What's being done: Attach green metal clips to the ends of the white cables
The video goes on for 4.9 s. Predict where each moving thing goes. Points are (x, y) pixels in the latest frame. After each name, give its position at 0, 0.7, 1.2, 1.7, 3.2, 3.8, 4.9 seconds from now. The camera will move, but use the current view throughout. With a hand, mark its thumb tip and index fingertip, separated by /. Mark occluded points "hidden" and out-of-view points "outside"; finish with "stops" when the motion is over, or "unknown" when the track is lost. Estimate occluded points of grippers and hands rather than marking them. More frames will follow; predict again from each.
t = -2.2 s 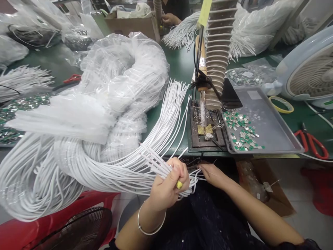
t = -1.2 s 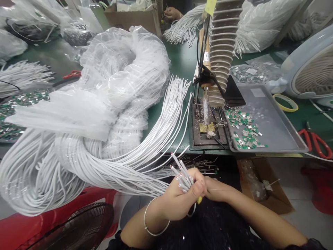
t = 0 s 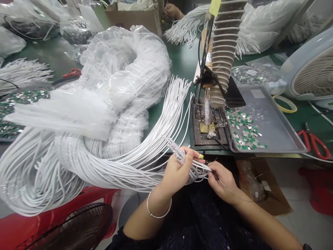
bunch of white cables: (180, 154) (183, 154) (191, 157) (199, 160) (194, 148) (193, 147) (194, 145)
thin solder wire: (229, 189) (227, 177) (236, 172) (235, 166) (263, 146) (260, 147) (231, 153)
left hand: (194, 151)/(198, 157) (200, 158)/(199, 157) (206, 157)/(209, 165) (213, 161)/(205, 175) (210, 148)/(208, 153) (207, 146)/(208, 152) (209, 144)/(206, 153)
right hand: (209, 173)/(207, 175) (219, 172)/(211, 167) (228, 169)/(220, 166) (214, 156)/(211, 155) (238, 135)/(235, 135) (240, 135)/(235, 133) (216, 145)/(214, 143)

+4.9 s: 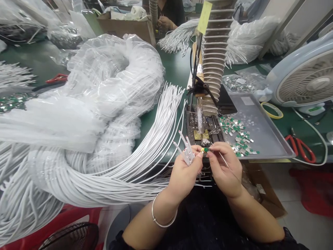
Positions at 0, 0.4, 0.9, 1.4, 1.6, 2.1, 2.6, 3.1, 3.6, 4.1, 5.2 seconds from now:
bunch of white cables: (188, 154) (188, 154) (186, 151) (185, 148) (185, 147) (186, 145) (186, 143) (186, 143) (186, 145) (187, 152) (191, 148)
green metal clip: (206, 149) (205, 149) (205, 150) (203, 147) (204, 146) (204, 143) (204, 142) (204, 142) (203, 144) (205, 153) (203, 145)
left hand: (203, 153)/(200, 162) (202, 154)/(201, 161) (200, 152)/(199, 155) (200, 150)/(200, 151) (201, 149)/(200, 150) (203, 147)/(201, 147) (202, 145)/(200, 145) (203, 145)/(200, 145) (202, 147)/(200, 148) (202, 154)/(203, 158) (203, 152)/(202, 155)
right hand: (210, 154)/(209, 152) (209, 155)/(209, 152) (218, 160)/(212, 148) (213, 158)/(210, 155) (212, 156)/(207, 154) (212, 152)/(206, 149) (211, 152)/(206, 148) (211, 151)/(206, 147) (212, 153)/(206, 149) (211, 154)/(206, 153) (215, 156)/(209, 154)

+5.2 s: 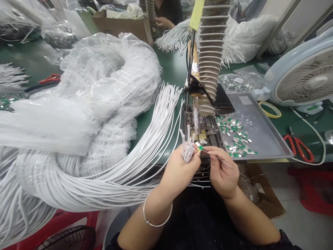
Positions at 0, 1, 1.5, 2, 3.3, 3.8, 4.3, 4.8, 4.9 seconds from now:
bunch of white cables: (188, 149) (185, 143) (185, 143) (184, 145) (184, 144) (185, 149) (182, 163) (184, 165) (184, 165)
green metal clip: (200, 147) (197, 140) (197, 140) (196, 141) (196, 140) (197, 145) (200, 159) (202, 161) (202, 152)
thin solder wire: (222, 160) (219, 156) (218, 156) (218, 159) (219, 157) (219, 161) (233, 171) (260, 178) (264, 173)
left hand: (199, 153)/(199, 156) (197, 146)/(195, 148) (196, 147)/(195, 147) (196, 149)/(196, 150) (197, 147)/(196, 148) (197, 151)/(197, 153) (193, 160)/(200, 165) (197, 165)/(198, 167) (198, 166)/(196, 167)
right hand: (212, 157)/(206, 155) (208, 150)/(202, 148) (207, 150)/(200, 148) (206, 152)/(200, 150) (207, 150)/(200, 148) (207, 154)/(200, 152) (221, 166)/(214, 165) (245, 163)/(233, 159) (248, 158)/(239, 155)

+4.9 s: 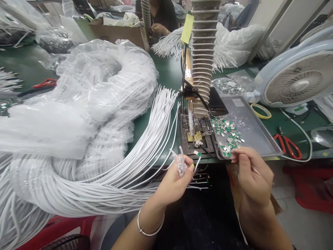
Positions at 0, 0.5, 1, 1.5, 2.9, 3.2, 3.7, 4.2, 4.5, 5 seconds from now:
bunch of white cables: (181, 166) (180, 160) (180, 158) (182, 159) (181, 158) (181, 158) (180, 155) (180, 152) (180, 149) (180, 145)
green metal clip: (198, 153) (196, 151) (197, 150) (198, 144) hidden hidden hidden hidden hidden hidden
green metal clip: hidden hidden (223, 145) (199, 151) (197, 151) (198, 151) (199, 155) (196, 149) (196, 147) (197, 144)
thin solder wire: (255, 170) (253, 149) (244, 156) (221, 162) (216, 166) (217, 166) (218, 170) (216, 173) (216, 170) (215, 167)
left hand: (194, 166)/(192, 167) (195, 163)/(191, 164) (194, 157)/(192, 162) (197, 158)/(197, 157) (195, 157)/(193, 166) (195, 157)/(194, 165) (194, 156)/(192, 159) (194, 152)/(192, 154) (195, 150)/(192, 151) (195, 147)/(192, 148)
right hand: (240, 156)/(232, 154) (232, 140)/(230, 140) (228, 147)/(223, 144) (205, 155)/(202, 153) (201, 157)/(199, 158) (201, 158)/(199, 159) (211, 160)/(206, 150) (204, 164)/(200, 158) (204, 161)/(198, 156) (203, 157)/(198, 151)

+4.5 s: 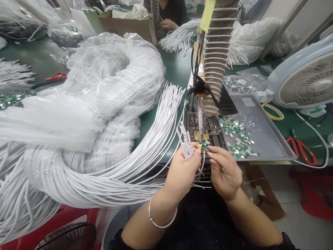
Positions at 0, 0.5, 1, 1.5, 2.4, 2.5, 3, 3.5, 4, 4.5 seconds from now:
green metal clip: hidden hidden hidden hidden (206, 142) (207, 141) (206, 138) (206, 135) hidden hidden
green metal clip: (204, 147) (205, 143) (205, 143) (204, 143) (206, 154) (206, 154) (204, 147) (201, 141) stops
thin solder wire: (225, 172) (225, 168) (224, 168) (224, 169) (224, 168) (224, 168) (227, 166) (225, 165) stops
left hand: (203, 149)/(200, 150) (204, 146)/(200, 147) (204, 145)/(200, 147) (203, 145)/(199, 147) (202, 153)/(203, 157) (204, 155)/(204, 158) (202, 154)/(201, 156) (201, 147)/(200, 149) stops
right hand: (212, 161)/(207, 155) (211, 157)/(206, 151) (211, 155)/(205, 150) (210, 156)/(206, 151) (212, 154)/(207, 154) (211, 154)/(206, 153) (215, 156)/(209, 150) (211, 155)/(206, 151) stops

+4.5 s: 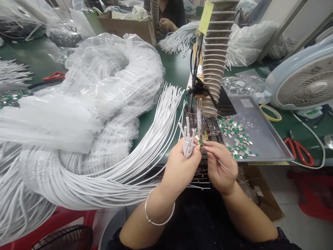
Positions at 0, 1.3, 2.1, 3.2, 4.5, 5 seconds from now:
bunch of white cables: (188, 144) (186, 150) (185, 144) (184, 152) (179, 159) (191, 171)
green metal clip: (199, 142) (204, 152) (203, 146) (201, 154) hidden hidden
thin solder wire: (223, 165) (226, 164) (224, 160) (225, 165) (258, 154) (246, 163)
left hand: (199, 148)/(199, 147) (199, 150)/(199, 158) (199, 145)/(199, 153) (199, 152)/(202, 159) (193, 156)/(193, 163) (208, 174)/(206, 181)
right hand: (209, 154)/(203, 150) (213, 158)/(208, 156) (211, 151)/(206, 150) (212, 157)/(204, 155) (233, 148)/(231, 147) (224, 156)/(220, 155)

